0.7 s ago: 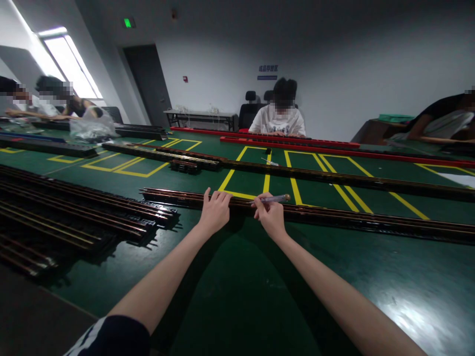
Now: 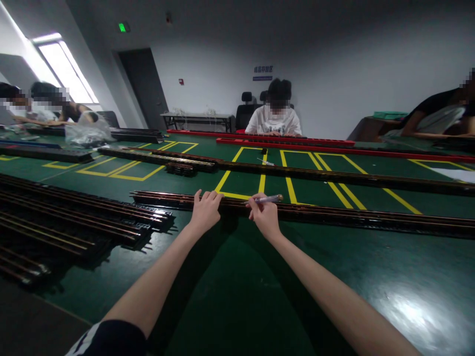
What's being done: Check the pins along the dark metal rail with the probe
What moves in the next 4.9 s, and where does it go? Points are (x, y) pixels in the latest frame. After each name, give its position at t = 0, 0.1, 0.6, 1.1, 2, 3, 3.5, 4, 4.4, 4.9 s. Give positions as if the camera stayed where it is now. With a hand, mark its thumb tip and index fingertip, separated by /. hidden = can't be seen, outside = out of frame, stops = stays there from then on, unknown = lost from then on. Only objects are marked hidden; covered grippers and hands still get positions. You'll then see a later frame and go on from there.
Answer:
left hand: (213, 206)/(223, 197) (212, 205)/(222, 196) (214, 207)/(223, 197) (222, 209)/(225, 198) (222, 206)/(225, 199) (216, 207)/(228, 198) (212, 207)/(227, 197) (219, 207)/(229, 197) (225, 207)/(229, 198) (225, 205)/(230, 199)

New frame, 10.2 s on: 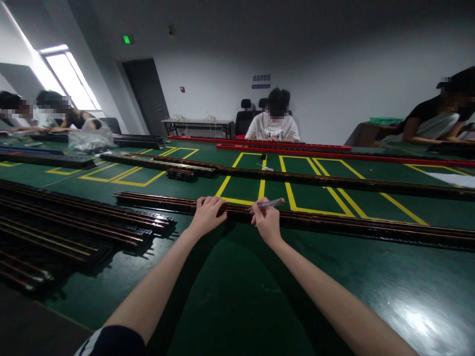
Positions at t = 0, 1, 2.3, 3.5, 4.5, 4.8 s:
grey pen-shaped probe: (268, 204) (268, 205) (273, 203) (274, 209) (274, 209) (280, 210)
long dark metal rail: (281, 218) (276, 218) (275, 217) (273, 217) stops
right hand: (252, 202)/(252, 210) (251, 202)/(251, 210) (256, 200)/(257, 209) (256, 206)/(256, 213) (257, 208)/(256, 215) (262, 208)/(260, 214)

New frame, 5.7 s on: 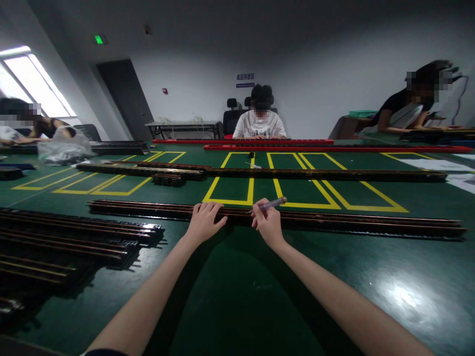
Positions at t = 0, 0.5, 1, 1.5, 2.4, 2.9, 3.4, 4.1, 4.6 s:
left hand: (225, 216)/(223, 207) (225, 215)/(223, 209) (222, 215)/(226, 208) (217, 215)/(230, 208) (214, 215)/(228, 207) (216, 216)/(227, 207) (222, 217)/(228, 207) (222, 217)/(228, 207) (227, 217)/(228, 209)

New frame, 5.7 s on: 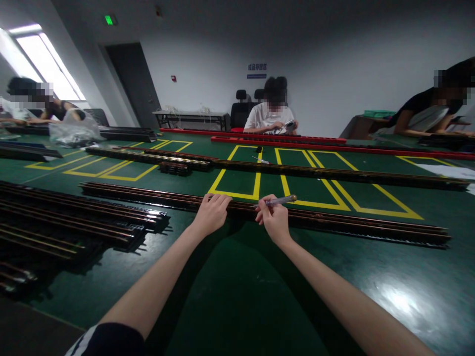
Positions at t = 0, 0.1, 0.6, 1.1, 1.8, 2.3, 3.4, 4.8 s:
grey pen-shaped probe: (278, 201) (278, 201) (276, 201) (283, 201) (282, 201) (282, 201) (278, 202) (294, 209)
long dark metal rail: (252, 212) (252, 212) (249, 212) (245, 211) (246, 211) (246, 211) (243, 211) (236, 210)
left hand: (224, 207)/(233, 201) (223, 207)/(233, 202) (221, 207)/(231, 201) (218, 208)/(231, 201) (223, 209)/(231, 201) (223, 210)/(231, 201) (237, 211)/(236, 202) (250, 199)/(247, 207)
right hand: (258, 199)/(258, 207) (258, 199)/(258, 207) (258, 200)/(258, 208) (265, 197)/(263, 206) (264, 197)/(263, 206) (264, 197)/(264, 207) (259, 199)/(259, 209) (276, 206)/(273, 211)

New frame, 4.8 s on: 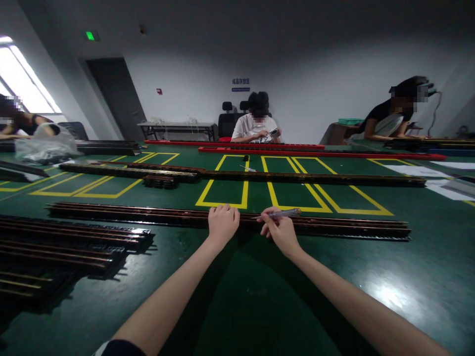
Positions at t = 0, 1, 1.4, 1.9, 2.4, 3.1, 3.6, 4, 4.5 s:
grey pen-shaped probe: (279, 215) (285, 214) (281, 216) (286, 215) (284, 214) (286, 214) (287, 215) (289, 217) (296, 217)
long dark metal rail: (225, 220) (219, 219) (209, 219) stops
left hand: (237, 208)/(236, 216) (233, 207)/(234, 215) (222, 207)/(223, 216) (220, 207)/(221, 216) (223, 209)/(223, 216) (240, 215)/(240, 215) (240, 215)/(240, 215) (241, 214)/(239, 216) (251, 211)/(248, 216)
right hand: (262, 213)/(260, 218) (267, 212)/(265, 218) (262, 215)/(261, 221) (268, 213)/(265, 221) (267, 212)/(266, 220) (267, 213)/(266, 221) (268, 212)/(267, 221) (267, 215)/(266, 219) (275, 215)/(273, 219)

